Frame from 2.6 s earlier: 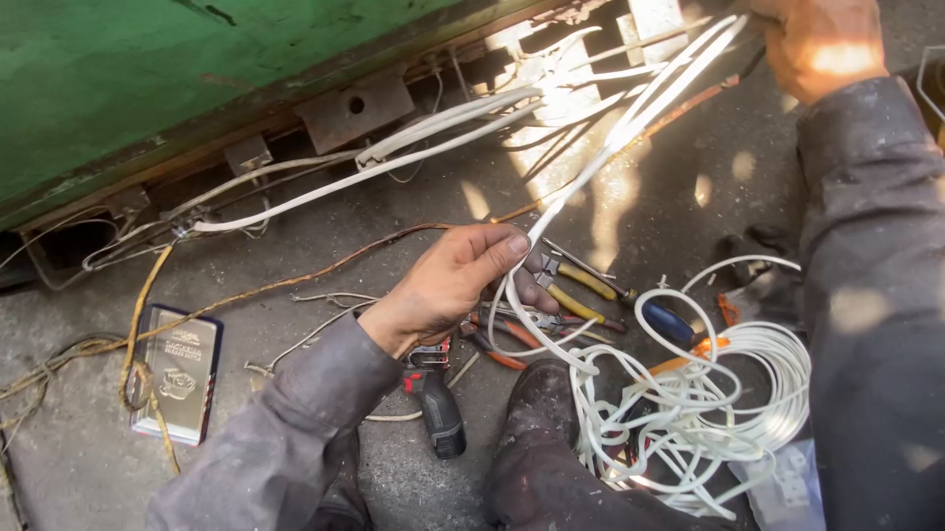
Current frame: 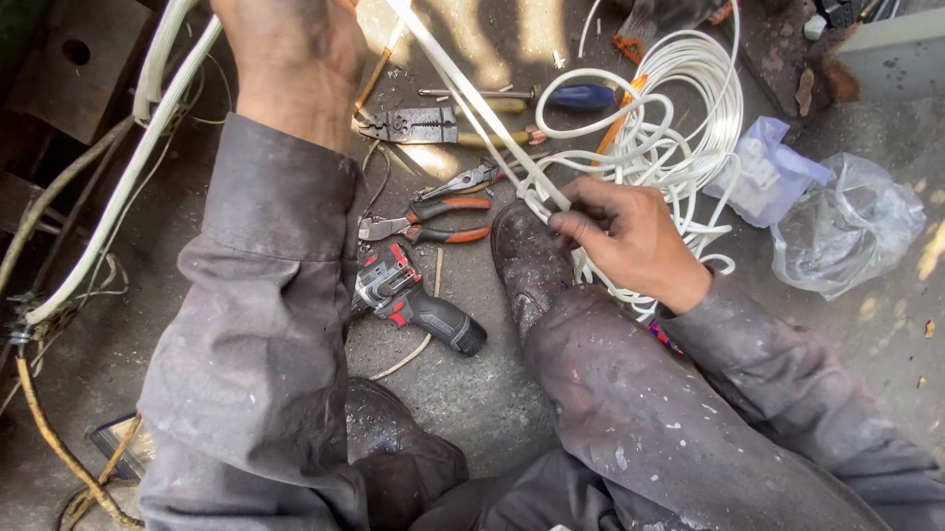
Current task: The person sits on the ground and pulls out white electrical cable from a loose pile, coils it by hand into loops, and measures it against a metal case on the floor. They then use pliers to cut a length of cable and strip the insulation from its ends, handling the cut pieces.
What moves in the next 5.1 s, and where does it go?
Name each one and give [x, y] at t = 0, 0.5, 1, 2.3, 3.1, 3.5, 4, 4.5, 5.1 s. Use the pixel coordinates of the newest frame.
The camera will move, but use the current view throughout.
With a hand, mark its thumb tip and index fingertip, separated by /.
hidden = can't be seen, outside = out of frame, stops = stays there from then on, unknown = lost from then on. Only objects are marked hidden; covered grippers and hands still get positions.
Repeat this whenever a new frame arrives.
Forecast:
white electrical cable: [472, 103] [467, 85] [494, 63] [438, 170] [428, 169] [431, 167] [416, 165] [409, 169] [464, 146]
right hand: [555, 229]/[549, 222] [598, 216]/[595, 199] [622, 187]/[633, 179] [578, 240]/[576, 220] [589, 254]/[587, 221] [596, 249]/[596, 226] [593, 244]/[590, 232] [578, 252]/[553, 253] [616, 196]/[630, 191]

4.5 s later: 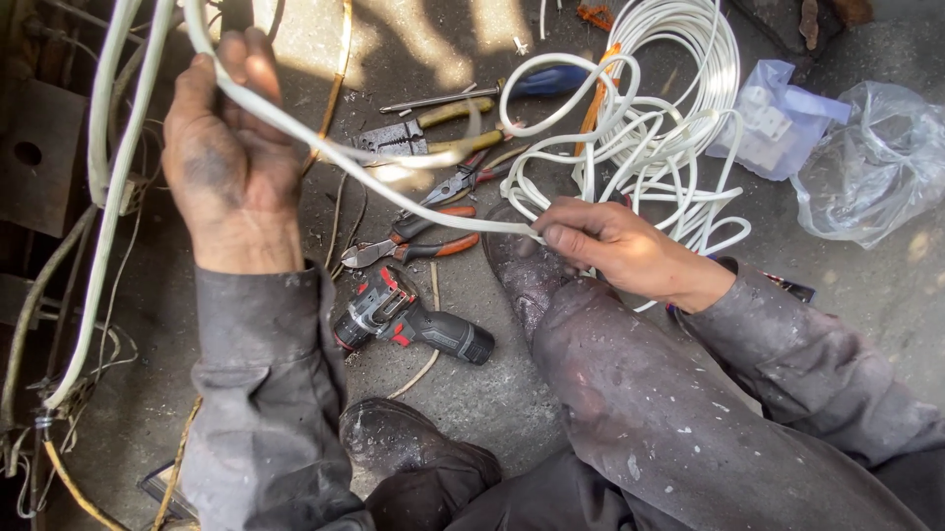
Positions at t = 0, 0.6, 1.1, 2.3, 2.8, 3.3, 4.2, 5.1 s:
white electrical cable: [362, 174] [413, 142] [438, 125] [395, 137] [382, 174] [387, 219] [492, 234] [498, 253]
left hand: [189, 62]/[222, 43] [230, 36]/[260, 31] [325, 47]/[366, 44] [231, 59]/[269, 73] [206, 118]/[239, 120] [505, 229]/[495, 195] [465, 244]/[466, 235] [488, 260]/[477, 252]
right hand: [553, 238]/[531, 240] [589, 172]/[602, 165] [527, 186]/[536, 108] [536, 191]/[525, 165] [543, 211]/[548, 195] [522, 240]/[524, 235] [540, 245]/[531, 221] [516, 255]/[518, 242]

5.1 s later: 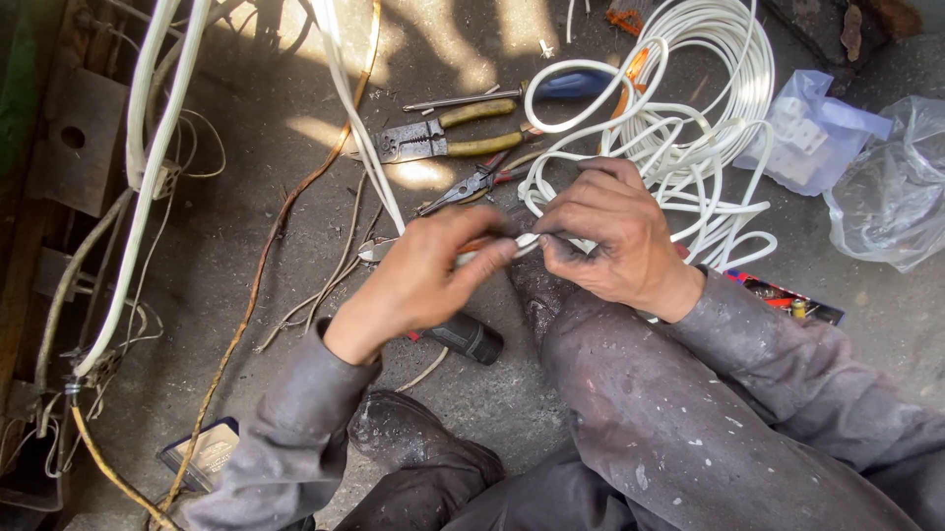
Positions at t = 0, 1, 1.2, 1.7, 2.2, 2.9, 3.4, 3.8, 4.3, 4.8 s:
white electrical cable: [524, 242] [449, 201] [450, 194] [466, 189] [468, 204] [455, 216] [454, 220] [443, 239] [307, 156] [301, 170]
orange and black handled cutting pliers: [376, 251] [437, 275] [446, 278] [504, 278] [523, 263] [508, 254] [512, 250] [511, 251] [473, 290] [406, 330]
left hand: [513, 250]/[502, 239] [429, 205]/[432, 206] [428, 202]/[431, 202] [450, 200]/[448, 206] [456, 210]/[453, 207] [461, 221]/[450, 212] [460, 225]/[451, 217] [455, 235]/[446, 229] [378, 209]/[386, 211] [473, 272]/[466, 274]
right hand: [544, 244]/[547, 231] [446, 240]/[438, 227] [445, 269]/[439, 230] [533, 339]/[506, 258] [525, 308]/[525, 235] [504, 287]/[502, 225] [495, 275]/[517, 241] [489, 276]/[504, 256] [472, 325]/[480, 284] [500, 283]/[454, 220]

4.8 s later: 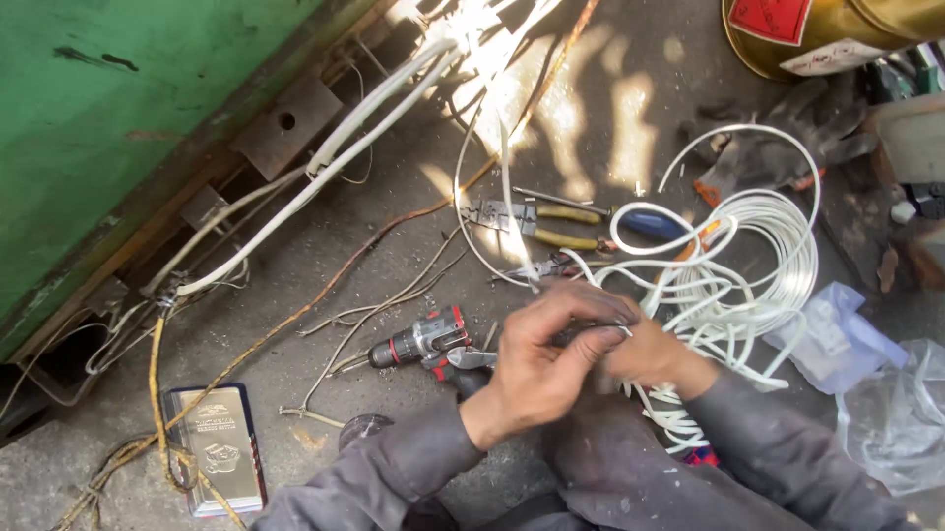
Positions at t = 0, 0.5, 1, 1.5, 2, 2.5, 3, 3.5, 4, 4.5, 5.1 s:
white electrical cable: [509, 207] [497, 186] [456, 157] [424, 242] [468, 267] [459, 257] [509, 222] [513, 201] [504, 212] [511, 193] [537, 183]
orange and black handled cutting pliers: [478, 360] [522, 366] stops
left hand: [615, 329]/[610, 329] [649, 331]/[656, 330] [532, 296]/[509, 303] [459, 249]/[465, 246] [420, 245]/[435, 243] [490, 258]/[517, 240] [517, 235]/[536, 230] [521, 216]/[531, 202] [477, 174]/[492, 158] [502, 163]/[507, 168] [499, 241]/[501, 216]
right hand: [583, 349]/[562, 284] [469, 134]/[495, 95] [461, 196]/[478, 168] [670, 231]/[654, 211] [625, 273]/[603, 253] [556, 308]/[547, 284] [568, 296]/[557, 300] [590, 301]/[575, 304] [531, 266]/[511, 280] [523, 188]/[497, 210] [545, 179]/[523, 182]

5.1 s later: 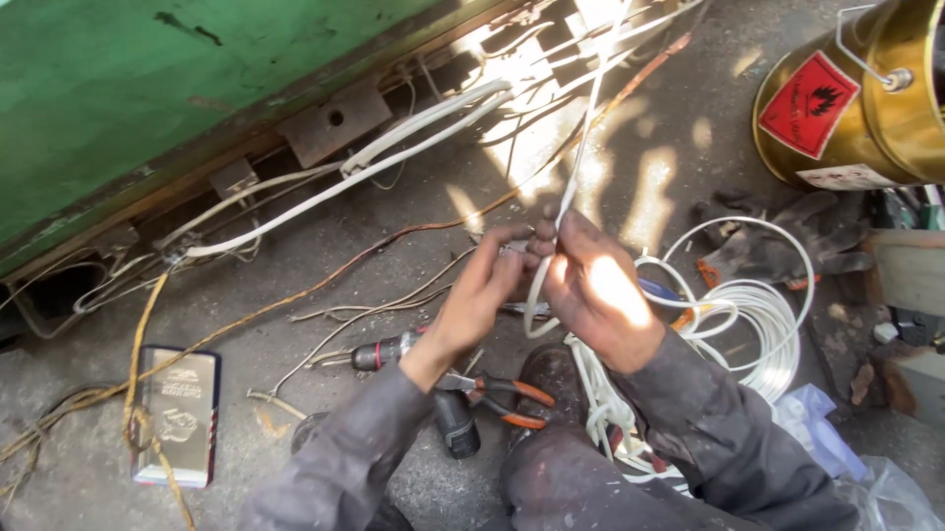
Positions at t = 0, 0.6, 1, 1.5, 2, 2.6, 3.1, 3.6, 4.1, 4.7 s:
white electrical cable: [561, 221] [531, 212] [524, 221] [570, 186] [581, 174] [556, 155] [600, 76] outside [669, 3] outside
left hand: [516, 263]/[521, 243] [378, 437]/[385, 420] [250, 512]/[250, 426] [646, 61]/[638, 83] [646, 73]/[653, 85] [558, 181]/[565, 181] [570, 131]/[574, 146] [631, 21]/[606, 45] [643, 22]/[635, 24] outside/[665, 5]
right hand: [569, 218]/[549, 217] [647, 91]/[626, 75] [647, 91]/[638, 74] [565, 227]/[545, 230] [574, 205]/[548, 192] [585, 138]/[570, 133] outside outside outside outside

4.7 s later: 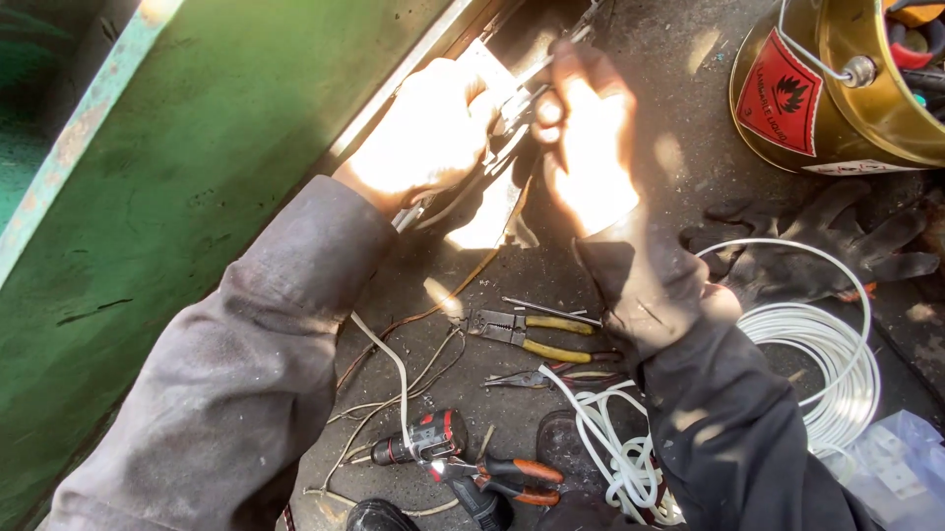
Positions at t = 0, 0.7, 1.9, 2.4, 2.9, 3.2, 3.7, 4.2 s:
white electrical cable: [514, 100] [522, 107] [571, 88] [466, 326] [489, 350] [496, 376] [404, 255] [429, 296]
left hand: [520, 87]/[509, 108] [484, 122]/[472, 111] [548, 60]/[553, 44] [580, 60]/[579, 53] [576, 89]/[571, 75] [560, 123]/[547, 106] [480, 304]/[457, 288] [464, 332]/[430, 318]
right hand: [569, 49]/[555, 53] [578, 64]/[579, 55] [617, 60]/[603, 42] [596, 63]/[606, 29] [605, 77]/[616, 48] unknown

